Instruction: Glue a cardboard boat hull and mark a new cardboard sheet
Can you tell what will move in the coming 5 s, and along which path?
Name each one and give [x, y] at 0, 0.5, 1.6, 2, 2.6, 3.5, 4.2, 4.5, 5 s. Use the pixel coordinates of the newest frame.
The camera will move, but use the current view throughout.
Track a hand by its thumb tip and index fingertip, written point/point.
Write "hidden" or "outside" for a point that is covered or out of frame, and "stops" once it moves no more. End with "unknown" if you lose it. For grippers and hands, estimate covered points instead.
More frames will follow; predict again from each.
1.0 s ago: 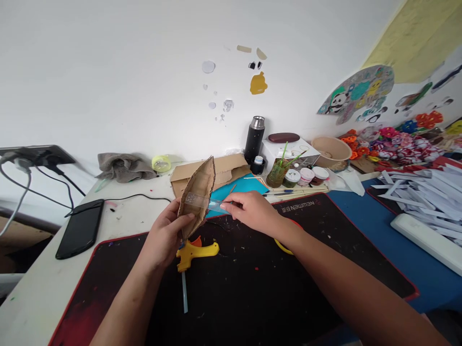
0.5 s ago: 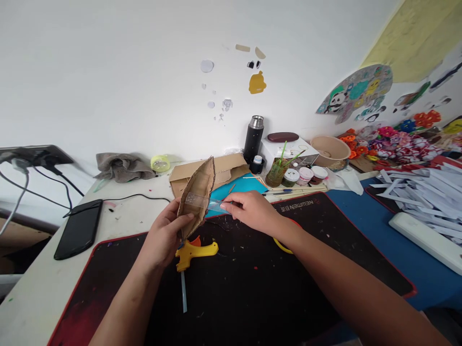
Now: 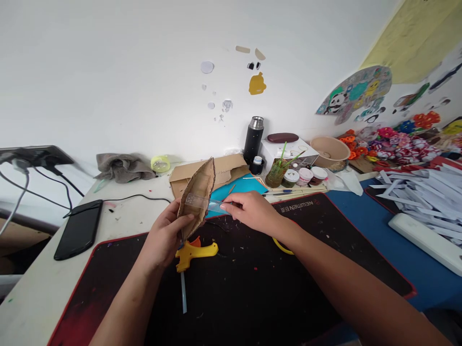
cardboard boat hull: [196, 198] [196, 198] [197, 198] [197, 198] [198, 198] [192, 194] [205, 203] [206, 207] [207, 211]
clear plastic ruler: [215, 206] [214, 206] [215, 206] [215, 206] [215, 207] [230, 184] [237, 170] [241, 171] [242, 173]
left hand: [199, 214]/[196, 201] [199, 214]/[196, 201] [199, 214]/[196, 200] [199, 214]/[196, 201] [194, 206]/[195, 199] [180, 197]/[187, 192] [193, 203]/[196, 200] [193, 207]/[202, 201] [197, 209]/[204, 203]
right hand: [221, 206]/[222, 211] [221, 206]/[222, 212] [221, 206]/[222, 213] [221, 206]/[223, 213] [221, 207]/[222, 214] [235, 185]/[227, 197] [229, 180]/[232, 190] [233, 182]/[236, 192] [234, 184]/[237, 194]

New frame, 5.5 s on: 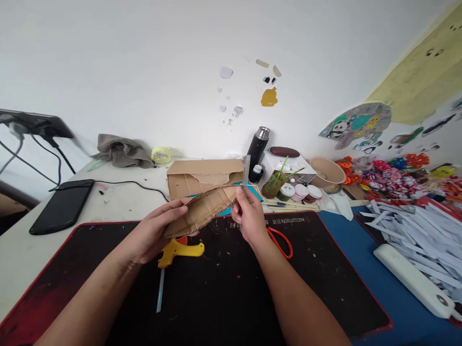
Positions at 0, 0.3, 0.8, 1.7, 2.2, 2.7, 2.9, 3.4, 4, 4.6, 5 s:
cardboard boat hull: [201, 210] [203, 198] [202, 197] [200, 196] [200, 196] [199, 196] [200, 196] [200, 197] [185, 179] [202, 187] [203, 187]
clear plastic ruler: [245, 176] [250, 175] [250, 175] [248, 176] [248, 176] [248, 176] [249, 176] [248, 177] [219, 192] [209, 202] [209, 202]
left hand: [189, 208]/[192, 200] [181, 201]/[186, 189] [177, 192]/[187, 185] [176, 192]/[182, 185] [173, 190]/[182, 187] [172, 189]/[180, 187] [173, 190]/[180, 188] [173, 190]/[181, 188] [160, 184]/[164, 173] [179, 191]/[183, 182] [180, 194]/[184, 184]
right hand: [236, 187]/[237, 199] [237, 187]/[240, 198] [242, 185]/[242, 199] [237, 187]/[240, 199] [238, 186]/[240, 200] [238, 186]/[239, 200] [238, 186]/[240, 200] [238, 186]/[240, 200] [221, 197]/[214, 205] [211, 204]/[208, 217] [209, 204]/[210, 219]

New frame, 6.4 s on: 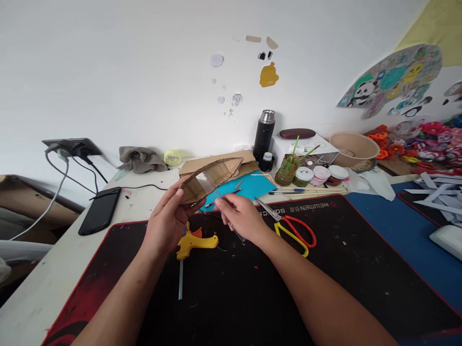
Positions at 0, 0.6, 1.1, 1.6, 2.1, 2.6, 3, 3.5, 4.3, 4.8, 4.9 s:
cardboard boat hull: [208, 181] [197, 176] [221, 188] [208, 200] [208, 202] [208, 200] [206, 201] [183, 187] [193, 199] stops
clear plastic ruler: [214, 195] [232, 197] [245, 226] [241, 238] [238, 240] [236, 241] [235, 238] [226, 210] [209, 211] stops
left hand: [185, 188]/[189, 179] [188, 201]/[184, 178] [222, 227]/[209, 185] [193, 194]/[209, 199] [195, 200]/[211, 207] [195, 202]/[208, 209] [195, 201]/[204, 207] [170, 185]/[181, 188] [186, 189]/[188, 194] stops
right hand: [214, 199]/[221, 214] [230, 181]/[223, 192] [233, 183]/[235, 195] [219, 199]/[227, 207] [217, 199]/[224, 210] [217, 199]/[222, 212] [218, 194]/[220, 211] [215, 203]/[220, 218] [208, 218]/[222, 229] stops

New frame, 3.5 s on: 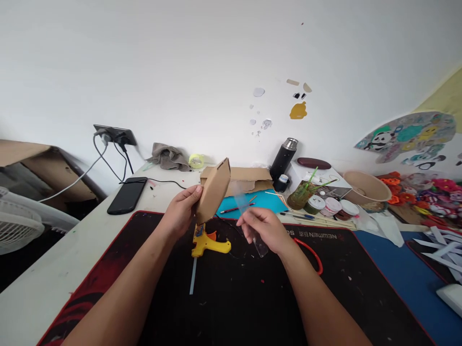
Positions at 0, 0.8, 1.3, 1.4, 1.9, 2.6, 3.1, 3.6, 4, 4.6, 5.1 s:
cardboard boat hull: [214, 191] [217, 203] stops
clear plastic ruler: [248, 219] [229, 217] stops
left hand: [207, 188]/[209, 191] [217, 194]/[213, 198] stops
right hand: [242, 211]/[239, 225] [228, 224]/[238, 236] [229, 223]/[240, 236] [229, 223]/[241, 237] [230, 222]/[243, 238] [229, 223]/[239, 237] stops

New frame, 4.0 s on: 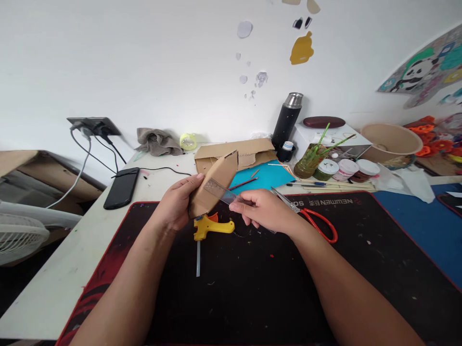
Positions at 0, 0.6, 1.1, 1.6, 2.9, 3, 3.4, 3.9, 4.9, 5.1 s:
cardboard boat hull: [214, 185] [213, 185] [213, 184] [213, 185] [182, 181] [180, 181] [171, 186] stops
clear plastic ruler: [229, 198] [230, 198] [230, 198] [230, 198] [253, 192] [252, 192] [247, 194] [243, 195] [233, 200] [232, 202]
yellow hot glue gun: [209, 227] [209, 227] [209, 227] [209, 227] [209, 227] [209, 227] [211, 223] [186, 236] [161, 244] [161, 244]
left hand: [210, 175]/[208, 181] [209, 175]/[208, 181] [208, 175]/[207, 181] [209, 176]/[208, 182] [181, 187]/[183, 186] [189, 195]/[190, 190] [226, 231]/[230, 220] [201, 236]/[205, 237] [207, 238]/[217, 237] [200, 227]/[203, 231]
right hand: [228, 205]/[239, 216] [228, 205]/[242, 217] [228, 205]/[242, 218] [228, 205]/[238, 217] [238, 189]/[243, 193] [238, 190]/[242, 193] [239, 192]/[240, 196] [237, 195]/[239, 199] [231, 206]/[236, 205] [229, 209]/[235, 207]

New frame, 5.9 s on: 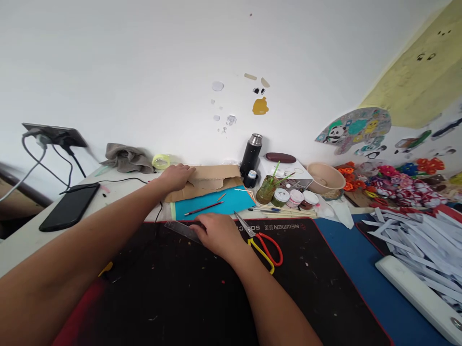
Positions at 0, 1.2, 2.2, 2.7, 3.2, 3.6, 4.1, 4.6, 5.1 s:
clear plastic ruler: [186, 231] [195, 237] stops
long cardboard piece printed PRESSURE COOKER: [208, 176] [204, 173] [275, 163] [274, 165] [268, 165] [260, 164] [205, 199] [197, 205] [191, 177]
plain rectangular cardboard sheet: hidden [228, 180] [193, 176] [196, 180] [192, 176] [197, 153] [150, 147] [130, 161] [100, 155]
left hand: [184, 178]/[194, 172] [187, 177]/[185, 178] [193, 175]/[187, 178] [185, 175]/[198, 170] [197, 185]/[198, 182] [180, 150]/[180, 158] [129, 160]/[129, 157] [108, 180]/[112, 175] [90, 180]/[94, 175]
right hand: [190, 226]/[194, 225] [211, 194]/[208, 199] [258, 178]/[253, 191] [259, 179]/[254, 193] [248, 180]/[246, 195] [239, 185]/[239, 200] [207, 198]/[213, 213] [204, 200]/[209, 215] [195, 173]/[197, 192]

